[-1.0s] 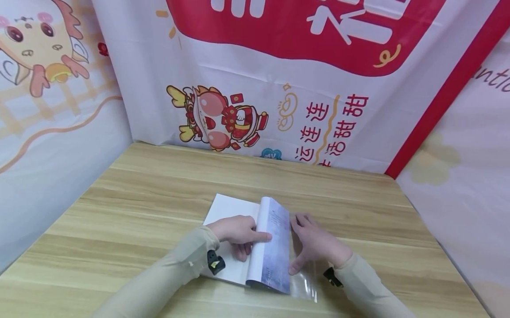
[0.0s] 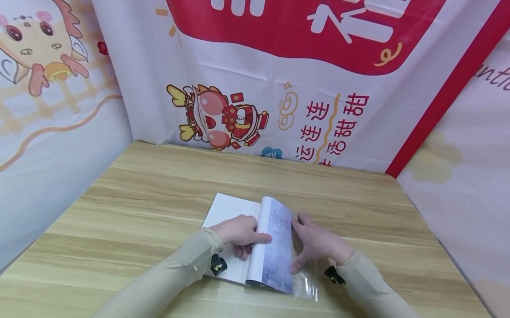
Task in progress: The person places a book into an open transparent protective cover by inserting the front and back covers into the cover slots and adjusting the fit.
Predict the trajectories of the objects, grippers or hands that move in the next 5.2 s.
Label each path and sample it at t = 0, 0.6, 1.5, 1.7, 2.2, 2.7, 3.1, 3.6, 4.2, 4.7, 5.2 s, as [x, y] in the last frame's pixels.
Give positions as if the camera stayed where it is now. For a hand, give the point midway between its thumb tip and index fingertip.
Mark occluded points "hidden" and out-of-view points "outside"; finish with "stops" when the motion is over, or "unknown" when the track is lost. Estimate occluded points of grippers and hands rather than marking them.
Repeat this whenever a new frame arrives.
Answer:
right hand: [287, 241] [289, 242] [293, 242] [293, 242] [292, 242] [295, 241] [295, 241] [298, 241] stops

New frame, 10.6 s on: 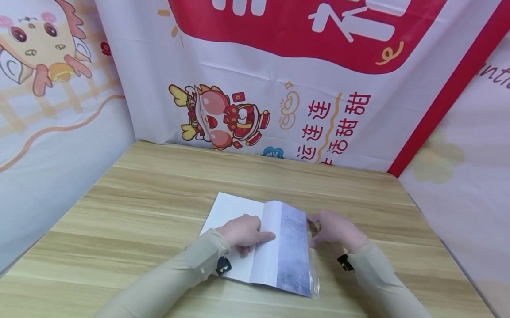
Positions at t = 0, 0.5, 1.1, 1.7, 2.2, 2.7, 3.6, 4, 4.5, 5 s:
right hand: [304, 230] [307, 229] [309, 230] [307, 229] [307, 230] [307, 230] [312, 240] stops

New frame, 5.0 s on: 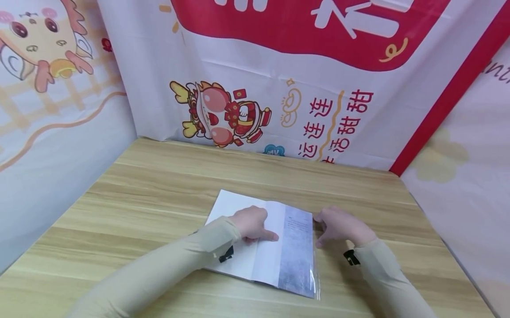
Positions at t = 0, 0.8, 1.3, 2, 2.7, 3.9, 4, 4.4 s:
right hand: [315, 238] [315, 238] [310, 239] [307, 238] [304, 239] [300, 238] [300, 238] [301, 232]

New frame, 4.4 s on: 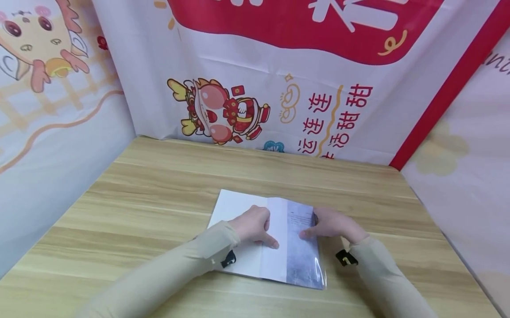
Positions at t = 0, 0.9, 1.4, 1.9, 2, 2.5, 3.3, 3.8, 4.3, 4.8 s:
transparent plastic book cover: [308, 246] [308, 244] [307, 242] [305, 240] [305, 241] [304, 237] [298, 250] [295, 252] [294, 252] [291, 246]
left hand: [267, 239] [268, 238] [268, 238] [268, 238] [268, 238] [269, 234] [315, 230] [311, 230] [312, 226] [306, 220]
right hand: [301, 228] [310, 207] [308, 207] [306, 207] [304, 208] [298, 205] [309, 206] [305, 206] [307, 205] [308, 196]

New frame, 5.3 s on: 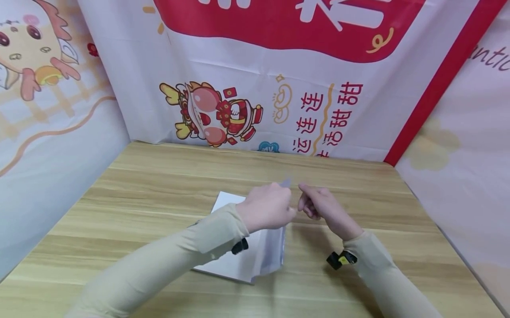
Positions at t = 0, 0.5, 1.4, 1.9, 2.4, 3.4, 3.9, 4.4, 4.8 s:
pale blue paperback book: [245, 240] [237, 238] [236, 235] [235, 235] [235, 234] [245, 235] [251, 235] stops
transparent plastic book cover: [273, 241] [257, 238] [247, 235] [243, 235] [242, 235] [248, 235] [252, 235] stops
left hand: [281, 212] [256, 209] [233, 212] [229, 213] [226, 214] [226, 221] [229, 224] [227, 227] [226, 230]
right hand: [296, 197] [295, 199] [291, 204] [285, 211] [279, 216] [273, 219] [277, 218] stops

